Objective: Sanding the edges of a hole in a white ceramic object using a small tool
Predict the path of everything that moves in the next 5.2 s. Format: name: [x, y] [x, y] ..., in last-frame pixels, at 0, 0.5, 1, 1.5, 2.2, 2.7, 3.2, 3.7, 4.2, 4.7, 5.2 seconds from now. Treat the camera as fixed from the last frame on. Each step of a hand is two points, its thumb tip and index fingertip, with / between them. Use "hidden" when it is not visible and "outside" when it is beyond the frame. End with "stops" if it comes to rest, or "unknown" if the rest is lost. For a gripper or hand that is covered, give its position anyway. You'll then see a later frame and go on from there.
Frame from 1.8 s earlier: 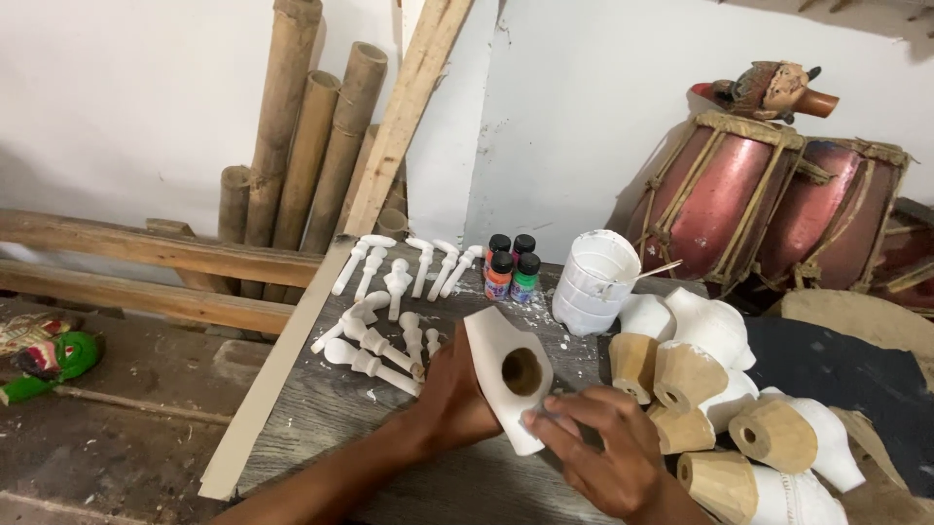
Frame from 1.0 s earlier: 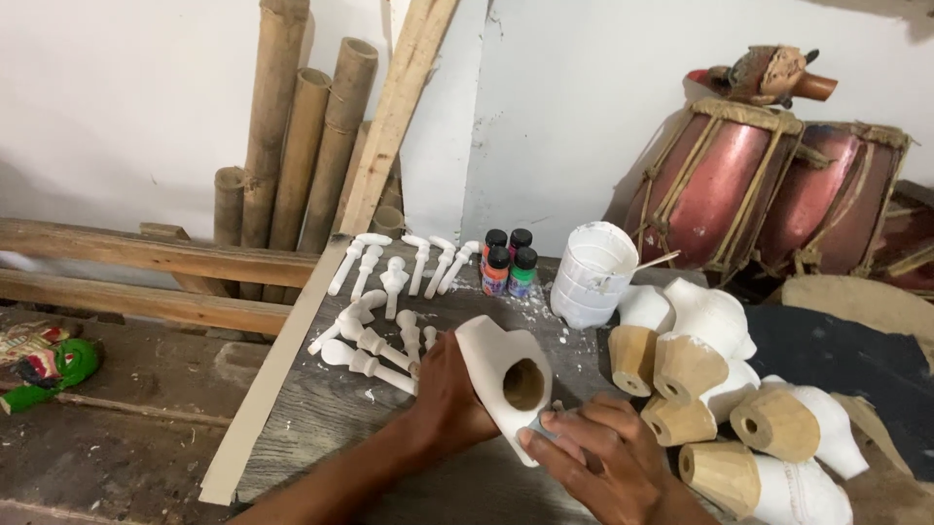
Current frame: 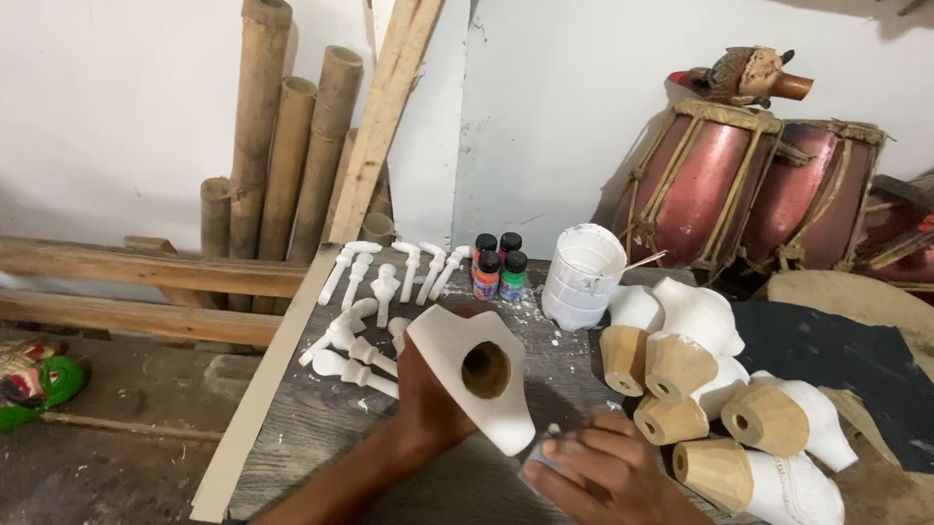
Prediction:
white puppet torso with neck hole: [473, 375] [490, 382] [511, 401] [511, 380] [526, 387] [499, 358] [521, 383] [513, 370] [522, 383] [514, 362] [536, 406]
small gray piece of sandpaper: [546, 454] [551, 436] [552, 435] [547, 432] [562, 418] [549, 412] [554, 415] [561, 409] [559, 404] [555, 402] [572, 396]
left hand: [512, 375]/[497, 327] [530, 385]/[508, 327] [532, 410]/[511, 344] [533, 407]/[490, 328] [542, 403]/[505, 342] [504, 378]/[474, 312] [524, 395]/[502, 345] [537, 402]/[487, 331] [515, 398]/[505, 341] [503, 383]/[487, 322] [517, 413]/[519, 359]
right hand: [537, 449]/[526, 466] [556, 436]/[533, 445] [558, 434]/[535, 442] [540, 430]/[530, 441] [557, 414]/[540, 419] [546, 408]/[532, 412] [557, 414]/[532, 414] [565, 411]/[537, 410] [545, 410]/[542, 403] [577, 411]/[541, 406] [568, 414]/[557, 397]

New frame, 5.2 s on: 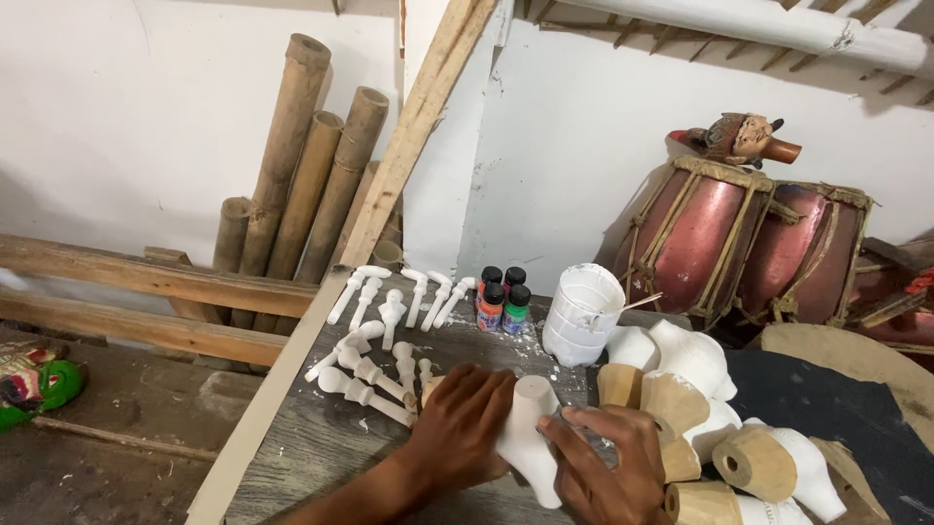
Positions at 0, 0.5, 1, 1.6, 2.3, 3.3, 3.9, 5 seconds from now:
white puppet torso with neck hole: [528, 430] [496, 371] [489, 364] [482, 354] [484, 362] [493, 371] [494, 370] [498, 392]
small gray piece of sandpaper: [562, 419] [540, 411] [539, 398] [549, 389] [546, 406] [545, 403] [548, 384] [554, 392]
left hand: [510, 437]/[513, 384] [497, 394]/[471, 344] [496, 400]/[464, 341] [513, 392]/[462, 336] [518, 400]/[466, 336] [513, 413]/[474, 349] [509, 411]/[472, 351] [511, 425]/[476, 347]
right hand: [558, 436]/[548, 418] [552, 422]/[527, 410] [538, 421]/[536, 405] [550, 403]/[537, 397] [556, 417]/[541, 414] [556, 419]/[537, 412] [557, 399]/[540, 394] [555, 420]/[549, 399]

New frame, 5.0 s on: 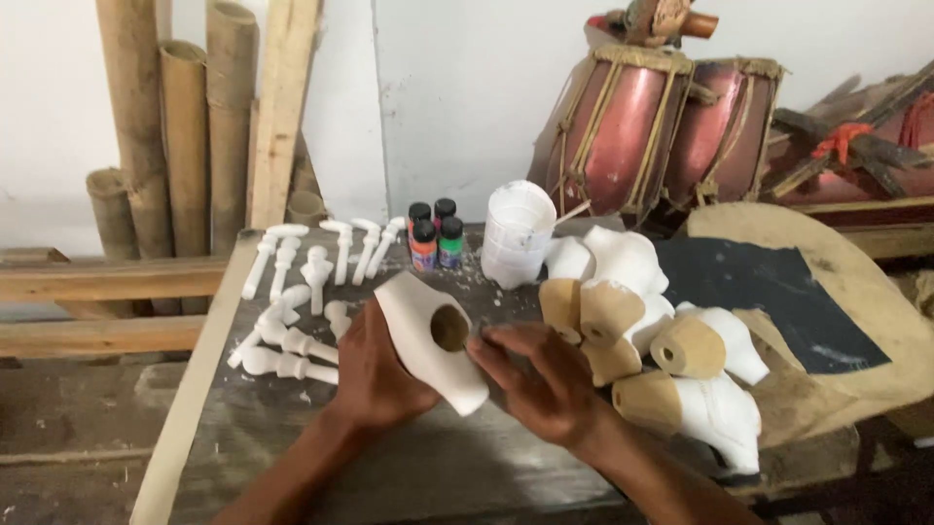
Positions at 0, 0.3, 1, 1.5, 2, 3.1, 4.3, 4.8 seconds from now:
white puppet torso with neck hole: [430, 338] [431, 333] [418, 316] [422, 319] [424, 324] [419, 311] [418, 318] [428, 315]
small gray piece of sandpaper: [479, 334] [475, 342] [471, 329] [468, 332] [470, 337] [458, 327] [463, 340] [486, 326]
left hand: [450, 367]/[398, 296] [443, 366]/[399, 301] [446, 347]/[389, 293] [444, 356]/[395, 299] [443, 355]/[398, 304] [440, 351]/[394, 295] [446, 352]/[389, 284] [459, 343]/[406, 291]
right hand: [484, 362]/[473, 344] [480, 362]/[471, 351] [480, 339]/[466, 336] [482, 355]/[467, 349] [486, 370]/[470, 358] [463, 335]/[457, 342] [470, 359]/[463, 346] [496, 330]/[483, 329]

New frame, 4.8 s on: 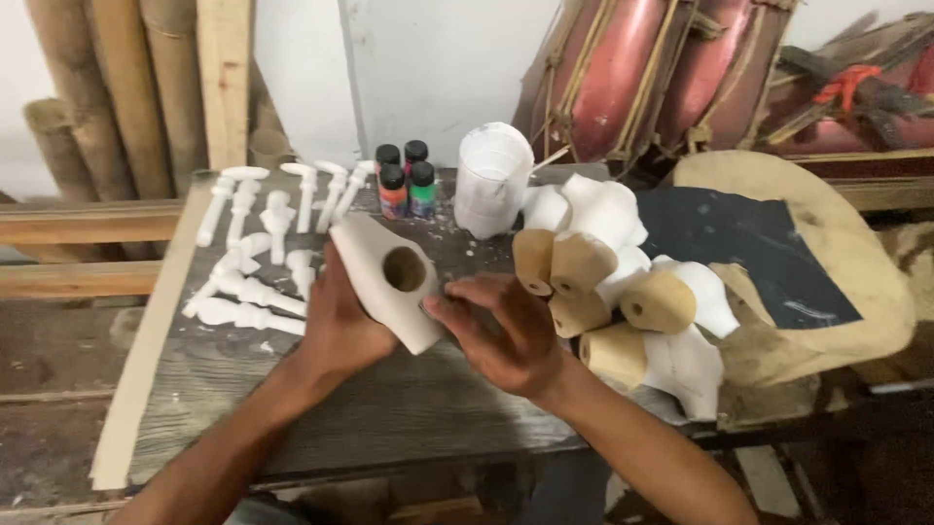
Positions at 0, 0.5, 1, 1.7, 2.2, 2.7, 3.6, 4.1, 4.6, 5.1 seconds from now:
white puppet torso with neck hole: [387, 279] [378, 275] [374, 267] [362, 261] [389, 236] [383, 253] [385, 271] [402, 277] [382, 274] [383, 277]
small gray piece of sandpaper: [436, 296] [422, 299] [410, 289] [394, 268] [425, 250] [403, 272] [428, 253] [441, 248] [429, 257] [420, 261]
left hand: [420, 308]/[364, 252] [413, 311]/[360, 252] [408, 303]/[349, 255] [403, 293]/[342, 236] [420, 273]/[366, 218] [415, 276]/[360, 215] [427, 307]/[345, 186] [430, 307]/[380, 198] [419, 290]/[347, 186] [411, 286]/[358, 203]
right hand: [448, 300]/[432, 300] [443, 314]/[412, 309] [437, 304]/[408, 295] [409, 263]/[391, 271] [435, 249]/[421, 261] [418, 276]/[401, 287] [438, 255]/[435, 247] [449, 251]/[448, 256] [431, 256]/[429, 288] [418, 263]/[434, 297]

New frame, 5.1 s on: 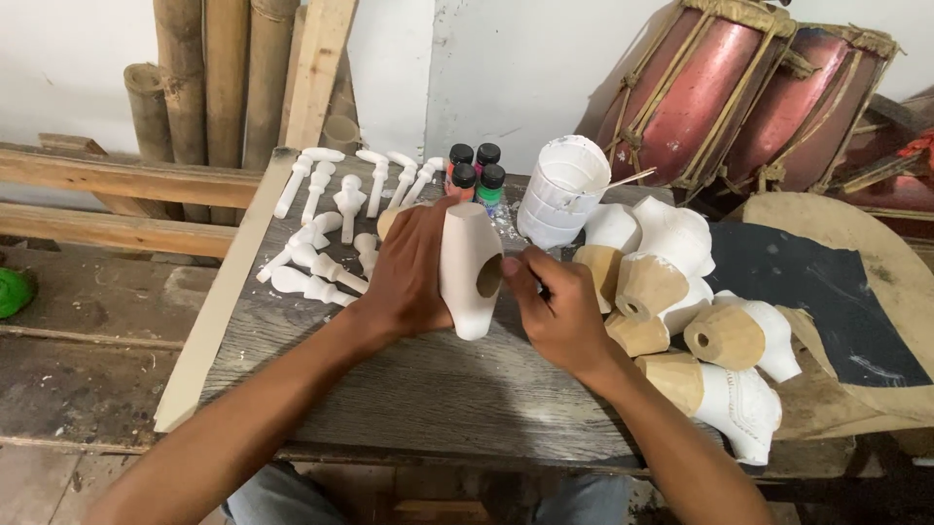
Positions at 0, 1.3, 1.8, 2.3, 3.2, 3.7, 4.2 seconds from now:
small gray piece of sandpaper: [509, 258] [503, 264] [491, 274] [499, 265] [511, 268] [514, 267] [500, 280]
left hand: [490, 281]/[460, 195] [471, 274]/[459, 196] [459, 264]/[460, 198] [461, 270]/[459, 202] [453, 240]/[454, 190] [446, 252]/[473, 214] [451, 252]/[478, 218]
right hand: [508, 259]/[517, 295] [503, 265]/[506, 293] [498, 272]/[503, 312] [506, 262]/[510, 290] [510, 268]/[512, 294] [508, 268]/[519, 302] [493, 279]/[505, 309]

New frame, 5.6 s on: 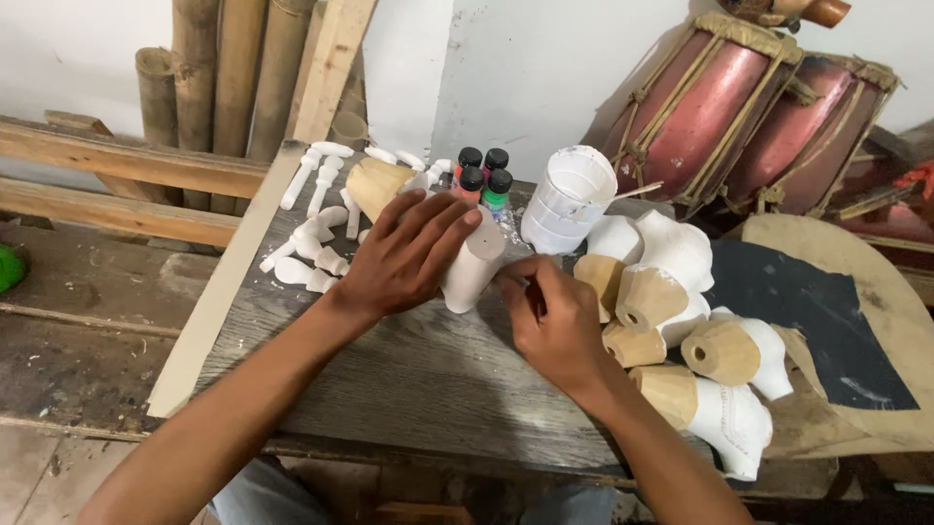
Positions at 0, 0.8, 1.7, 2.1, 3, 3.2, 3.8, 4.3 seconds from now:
small gray piece of sandpaper: [505, 273] [502, 274] [490, 288] [491, 288] [502, 280] [506, 274] [493, 277] [516, 260]
left hand: [448, 245]/[480, 212] [448, 242]/[478, 208] [444, 242]/[478, 204] [443, 240]/[478, 201] [456, 240]/[470, 187] [443, 244]/[470, 194] [438, 231]/[476, 187] [443, 283]/[479, 185]
right hand: [505, 278]/[509, 280] [505, 280]/[508, 281] [490, 290]/[495, 299] [490, 295]/[497, 303] [499, 283]/[509, 288] [513, 276]/[512, 280] [491, 285]/[500, 293] [537, 262]/[525, 263]

